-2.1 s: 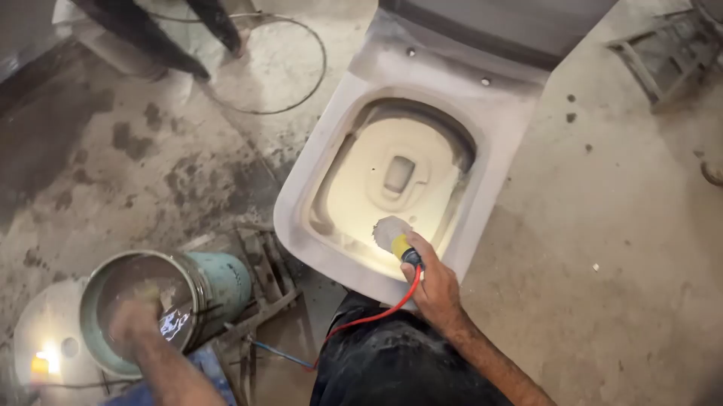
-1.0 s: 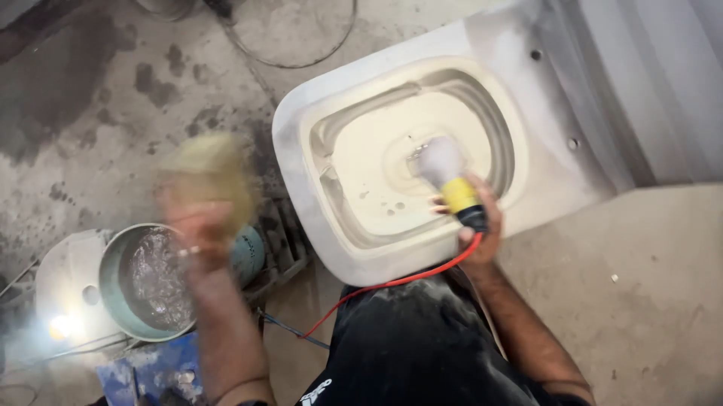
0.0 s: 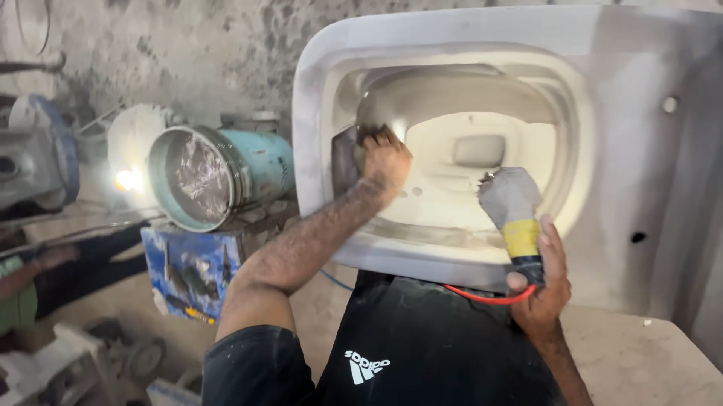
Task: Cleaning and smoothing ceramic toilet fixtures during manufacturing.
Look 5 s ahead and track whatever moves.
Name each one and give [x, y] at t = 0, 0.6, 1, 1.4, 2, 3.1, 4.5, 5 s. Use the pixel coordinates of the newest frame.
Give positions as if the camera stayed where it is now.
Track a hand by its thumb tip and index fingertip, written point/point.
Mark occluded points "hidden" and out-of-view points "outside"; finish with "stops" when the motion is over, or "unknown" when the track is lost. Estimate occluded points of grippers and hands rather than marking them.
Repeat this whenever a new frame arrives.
yellow sponge: [373, 144] [489, 203] [432, 138] [447, 104] [495, 196] [447, 177] [145, 172] [473, 114]
handheld bulb lamp with yellow socket and red cord: [517, 226] [526, 235] [519, 239] [527, 230] [528, 235] [535, 230] [544, 203] [546, 191]
left hand: [395, 158]/[391, 143] [501, 177]/[507, 177] [409, 139]/[421, 111] [444, 132]/[454, 117] [482, 172]/[484, 173] [488, 177]/[470, 178] [154, 187]/[130, 175] [452, 133]/[464, 117]
right hand: [509, 277]/[544, 234] [506, 294]/[546, 255] [505, 291]/[534, 248] [505, 276]/[539, 237] [510, 283]/[542, 242] [502, 279]/[541, 243] [544, 229]/[564, 200] [520, 228]/[556, 189]

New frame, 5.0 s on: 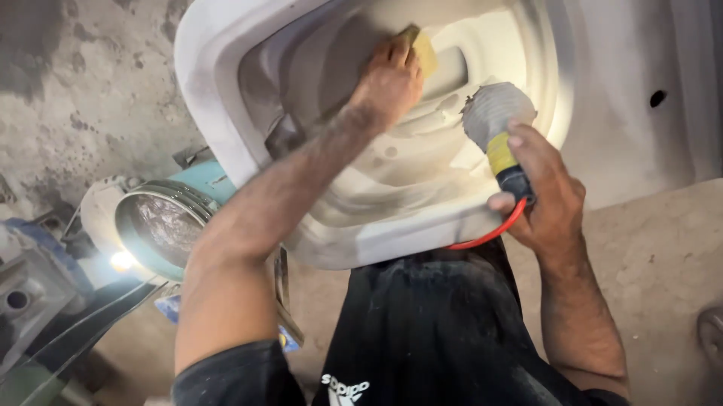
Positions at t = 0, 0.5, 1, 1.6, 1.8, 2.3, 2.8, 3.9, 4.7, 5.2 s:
yellow sponge: [416, 52] [410, 106] [418, 46] [382, 56] [405, 34] [400, 42] [455, 102] [451, 93] stops
handheld bulb lamp with yellow socket and red cord: [503, 142] [523, 146] [509, 139] [515, 136] [512, 133] [523, 136] [529, 133] [528, 122] [525, 117] [524, 116]
left hand: [400, 85]/[407, 60] [436, 93]/[431, 101] [403, 76]/[403, 53] [394, 86]/[388, 75] [402, 68]/[398, 50] [400, 77]/[396, 56] [444, 86]/[443, 90] [437, 106]/[433, 97] [447, 111]/[460, 104] [441, 103]/[459, 104]
right hand: [484, 197]/[515, 135] [506, 213]/[544, 155] [502, 208]/[531, 149] [511, 207]/[541, 146] [510, 204]/[541, 142] [523, 203]/[561, 135] [509, 213]/[553, 148] [520, 201]/[564, 129] [522, 192]/[560, 118] [522, 193]/[563, 115]

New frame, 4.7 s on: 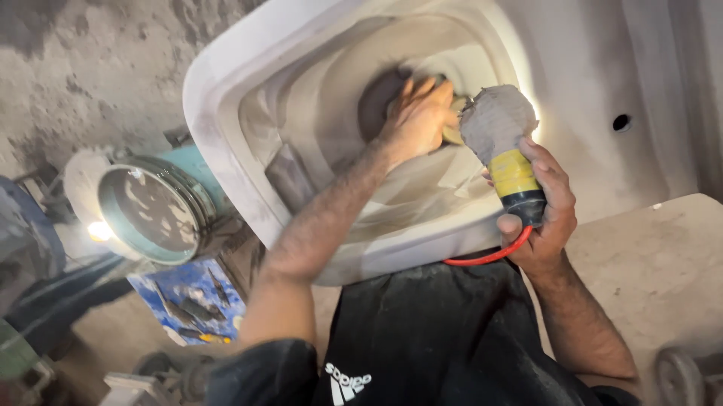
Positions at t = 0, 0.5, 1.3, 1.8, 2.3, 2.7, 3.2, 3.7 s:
yellow sponge: [450, 122] [447, 120] [421, 80] [415, 92] [420, 114] [381, 110] [434, 110] [444, 129]
handheld bulb lamp with yellow socket and red cord: [508, 158] [507, 157] [516, 150] [515, 148] [512, 152] [516, 161] [533, 160] [532, 159]
left hand: [439, 137]/[452, 131] [434, 130]/[451, 131] [437, 124]/[437, 118] [434, 136]/[434, 126] [404, 131]/[409, 94] [393, 151]/[395, 145] [426, 105]/[425, 112] [422, 137]/[431, 125]
right hand: [504, 225]/[539, 162] [503, 226]/[542, 159] [510, 222]/[551, 154] [513, 220]/[556, 151] [515, 219]/[548, 150] [519, 222]/[549, 157] [527, 219]/[559, 154] [530, 218]/[558, 154]

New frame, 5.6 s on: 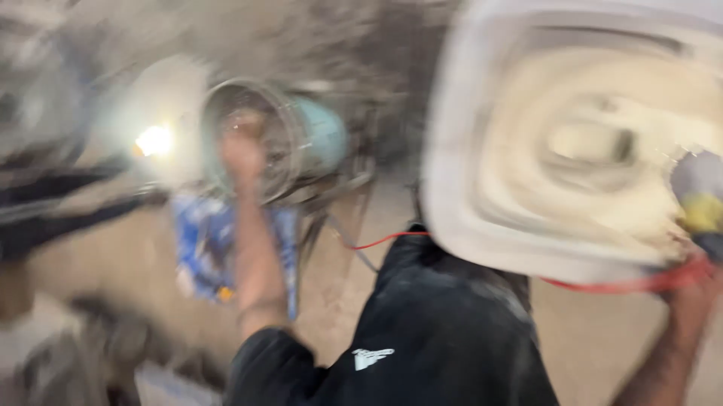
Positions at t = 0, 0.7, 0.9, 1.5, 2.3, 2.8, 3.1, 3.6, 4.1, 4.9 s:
yellow sponge: [245, 122] [562, 99] [517, 131] [569, 105] [588, 105] [617, 146] [631, 124] [634, 114] [696, 88] [676, 145]
handheld bulb lamp with yellow socket and red cord: [700, 203] outside outside outside outside outside outside outside outside outside
left hand: [248, 126]/[237, 123] [544, 124]/[553, 103] [535, 145]/[528, 137] [556, 125]/[565, 107] [573, 92]/[574, 75] [611, 157]/[618, 146] [634, 131]/[625, 123] [607, 98]/[614, 81] [651, 105]/[696, 75] [657, 126]/[676, 118]
right hand: [674, 250]/[673, 243] [677, 236]/outside [698, 243]/outside [713, 249]/outside outside outside outside outside outside outside

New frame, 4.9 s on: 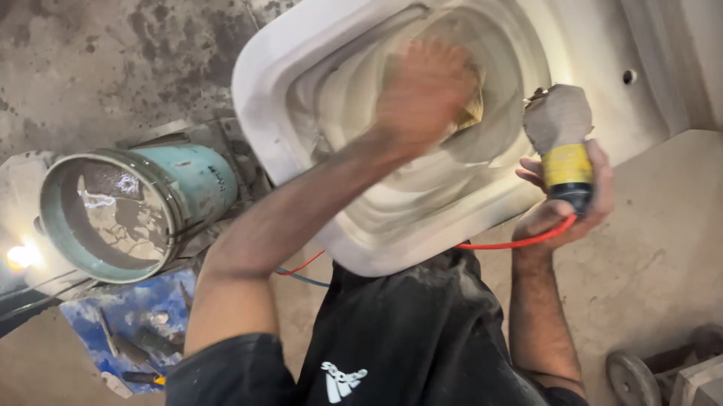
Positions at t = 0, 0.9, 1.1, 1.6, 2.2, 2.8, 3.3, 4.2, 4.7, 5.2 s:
yellow sponge: [465, 101] [203, 216] [200, 225] [120, 214] [340, 150] [381, 94] [409, 95] [398, 80] [368, 107] [407, 75]
handheld bulb lamp with yellow socket and red cord: [564, 152] [447, 167] [435, 164] [394, 173] [375, 216] [429, 157] [445, 162] [472, 149] [501, 157] [505, 154]
left hand: [444, 91]/[455, 79] [213, 209]/[202, 220] [208, 221]/[193, 212] [121, 219]/[89, 188] [447, 95]/[450, 89] [414, 89]/[409, 93] [397, 117]/[397, 113] [395, 106]/[398, 81] [381, 126]/[370, 117] [422, 84]/[407, 78]
right hand: [568, 211]/[615, 167] [443, 187]/[449, 166] [428, 187]/[440, 150] [380, 227]/[383, 187] [362, 243]/[357, 226] [396, 198]/[412, 175] [419, 209]/[437, 174] [442, 200]/[466, 161] [478, 216]/[517, 166] [483, 217]/[521, 166]

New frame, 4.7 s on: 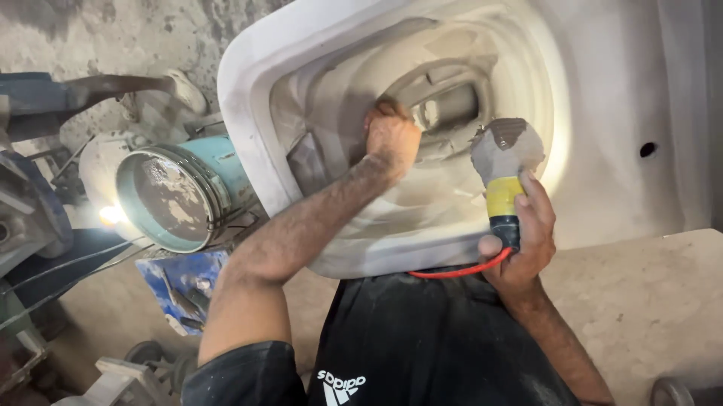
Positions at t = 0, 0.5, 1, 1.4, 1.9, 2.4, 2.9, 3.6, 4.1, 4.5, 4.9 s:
yellow sponge: [390, 111] [427, 82] [443, 100] [420, 130] [184, 263] [268, 225] [453, 139] [474, 103] [479, 96] [481, 101] [466, 95]
handheld bulb lamp with yellow socket and red cord: [505, 185] [510, 182] [502, 177] [480, 183] [473, 156] [474, 175] [475, 195] [471, 193] [476, 191] [479, 190] [470, 192]
left hand: [402, 130]/[392, 121] [441, 92]/[427, 84] [445, 121]/[447, 103] [385, 160]/[383, 138] [201, 262]/[193, 242] [209, 226]/[197, 218] [415, 157]/[429, 117] [462, 105]/[466, 92] [467, 102]/[464, 94] [479, 91]/[471, 89] [468, 106]/[470, 105]
right hand: [479, 243]/[522, 196] [483, 245]/[527, 195] [487, 235]/[528, 184] [476, 218]/[503, 178] [472, 186]/[487, 154] unknown

